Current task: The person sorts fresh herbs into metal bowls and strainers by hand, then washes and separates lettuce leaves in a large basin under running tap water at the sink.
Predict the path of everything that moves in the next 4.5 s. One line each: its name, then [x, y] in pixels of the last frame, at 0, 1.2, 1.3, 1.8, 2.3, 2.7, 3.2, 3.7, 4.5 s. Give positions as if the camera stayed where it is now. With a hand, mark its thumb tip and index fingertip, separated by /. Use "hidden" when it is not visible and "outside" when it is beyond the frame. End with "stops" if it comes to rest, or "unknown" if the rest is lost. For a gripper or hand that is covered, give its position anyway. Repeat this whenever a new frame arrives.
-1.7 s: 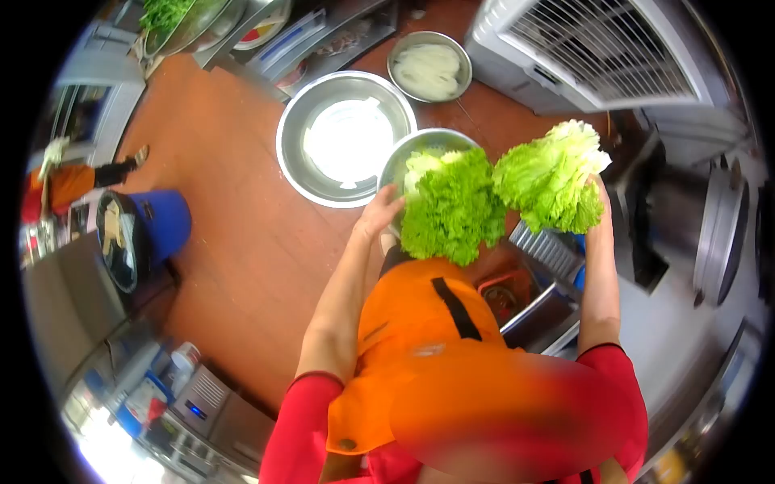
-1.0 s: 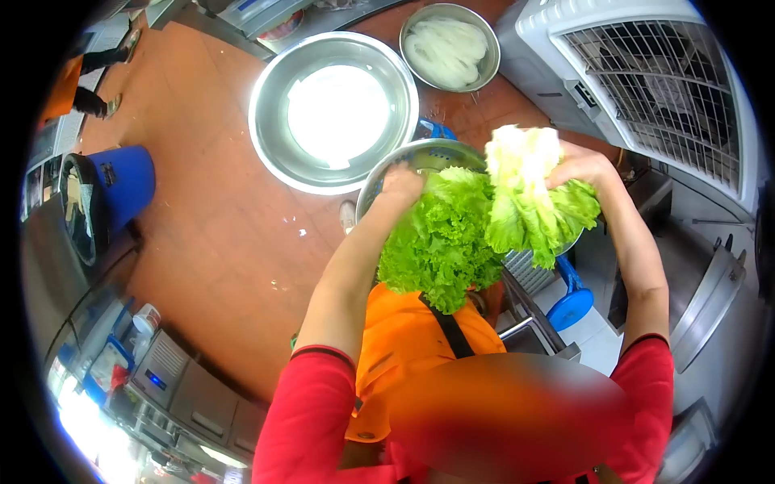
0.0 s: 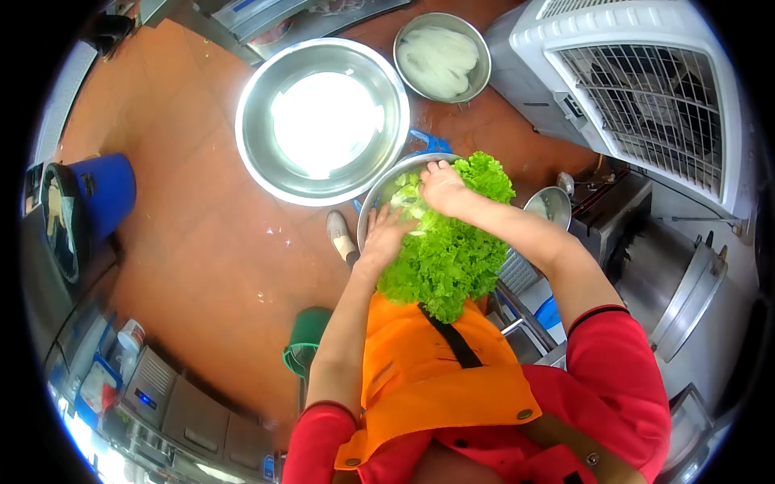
bunch of green lettuce leaves: [476, 185] [477, 195] [482, 192] [480, 194] [482, 204] [481, 214] [481, 214] hidden hidden
left hand: [394, 232]/[415, 221] [388, 248]/[401, 239] [388, 247]/[400, 237] [380, 266]/[385, 259] [375, 269]/[376, 253] [365, 281]/[368, 267] [352, 280]/[351, 265] [311, 274]/[316, 259] [363, 323]/[366, 305]
right hand: [432, 191]/[430, 189] [427, 203]/[428, 196] [416, 204]/[423, 196] [426, 207]/[421, 204] [411, 219]/[410, 206] [408, 250]/[402, 238] [473, 309]/[466, 296] [550, 379]/[549, 370] [529, 431]/[527, 431]

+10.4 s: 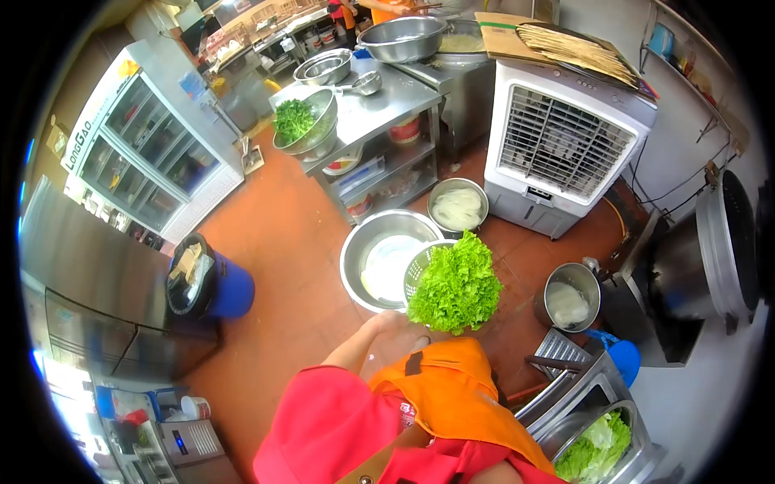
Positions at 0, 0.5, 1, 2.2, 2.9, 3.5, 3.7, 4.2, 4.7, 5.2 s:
left hand: [402, 326]/[405, 321] [400, 332]/[404, 328] [406, 312]/[408, 308] [590, 407]/[595, 406] [535, 366]/[539, 359] [513, 345]/[520, 340] [526, 352]/[534, 349] [600, 454]/[619, 453] [600, 454]/[602, 449] [603, 462]/[606, 456]

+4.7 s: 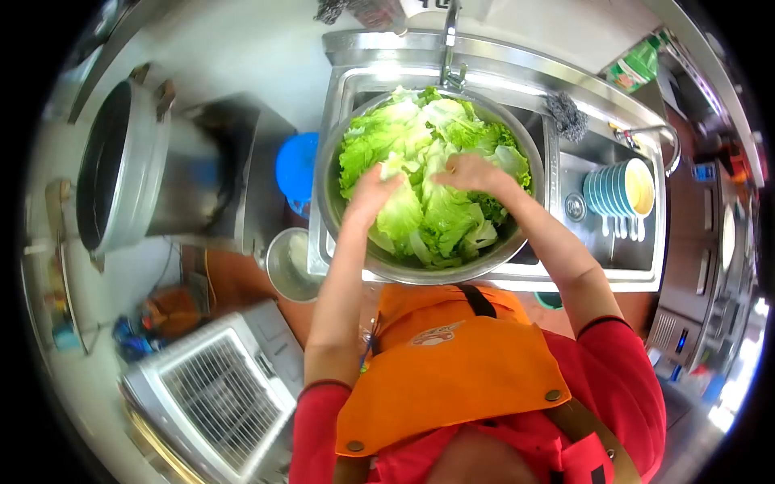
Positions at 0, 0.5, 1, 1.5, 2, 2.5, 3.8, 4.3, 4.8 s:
handful of pale lettuce leaves: [398, 206] [397, 194] [375, 198] [385, 190] [401, 187] hidden hidden hidden hidden
left hand: [397, 175]/[388, 167] [402, 169]/[391, 154] [371, 178]/[367, 164] [389, 174]/[381, 150] [399, 221]/[396, 209] [487, 356]/[441, 344] outside outside outside
right hand: [436, 180]/[451, 167] [456, 176]/[463, 148] [436, 172]/[465, 153] [426, 187]/[432, 158] [525, 185]/[523, 180] [477, 209]/[466, 203] outside outside outside

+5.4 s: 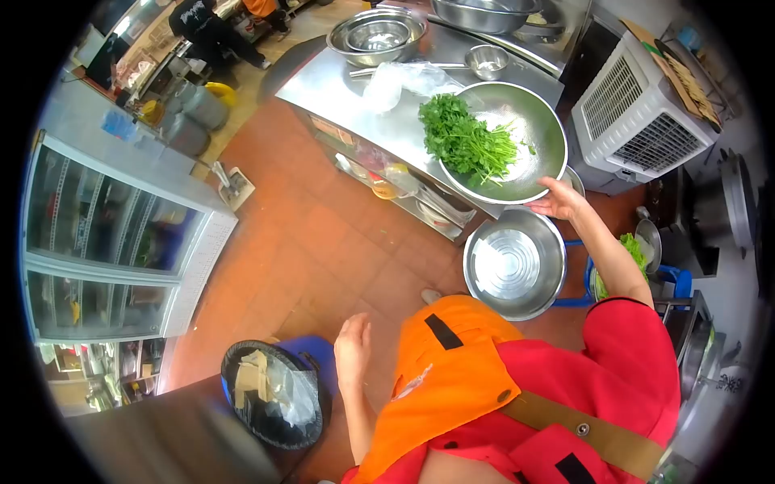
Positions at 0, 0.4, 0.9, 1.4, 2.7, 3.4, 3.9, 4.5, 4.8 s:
large steel mesh strainer: [500, 143] [506, 141] [591, 143] [606, 207] [650, 382] [662, 374] [666, 355] [659, 288] [629, 241]
bunch of fresh green herbs: [466, 138] [472, 128] [562, 105] [587, 168] [666, 351] [676, 347] [687, 328] [667, 255] [626, 203]
medium steel mixing bowl: [481, 170] [481, 170] [481, 170] [487, 158] [556, 196] [639, 121] [653, 122] [524, 120] [473, 131]
left hand: [366, 327]/[365, 316] [342, 316]/[342, 308] [455, 209]/[450, 210] [472, 183]/[474, 181] [545, 224]/[543, 213] [626, 116]/[641, 95] [624, 93]/[652, 86] [509, 151]/[507, 145] [457, 162]/[457, 156]
right hand: [537, 178]/[531, 183] [540, 189]/[531, 183] [603, 220]/[597, 209] [607, 280]/[604, 272] [611, 412]/[612, 408] [619, 402]/[620, 398] [618, 377]/[619, 375] [622, 330]/[623, 323] [607, 296]/[605, 287]

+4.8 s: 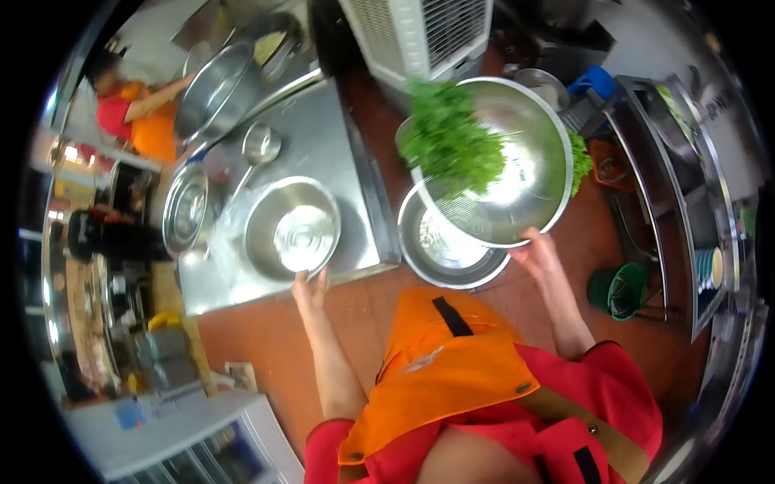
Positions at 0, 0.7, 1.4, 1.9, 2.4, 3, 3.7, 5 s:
large steel mesh strainer: [493, 162] [394, 191] [393, 202] [431, 207] [411, 204] [353, 227] [324, 243] [229, 265]
bunch of fresh green herbs: [451, 139] [347, 183] [346, 198] [385, 184] [410, 152] [344, 194] [305, 236] [284, 125]
left hand: [305, 268]/[305, 259] [354, 261]/[365, 247] [381, 270]/[388, 252] [409, 275]/[389, 244] [393, 268]/[393, 241] [354, 291]/[351, 264] [325, 307]/[308, 276] [238, 326]/[241, 312]
right hand: [521, 233]/[514, 222] [445, 248]/[436, 234] [391, 214]/[394, 148] [388, 210]/[383, 193] [414, 193]/[410, 175] [358, 213]/[351, 185] [316, 255]/[303, 237] [283, 144]/[284, 132]

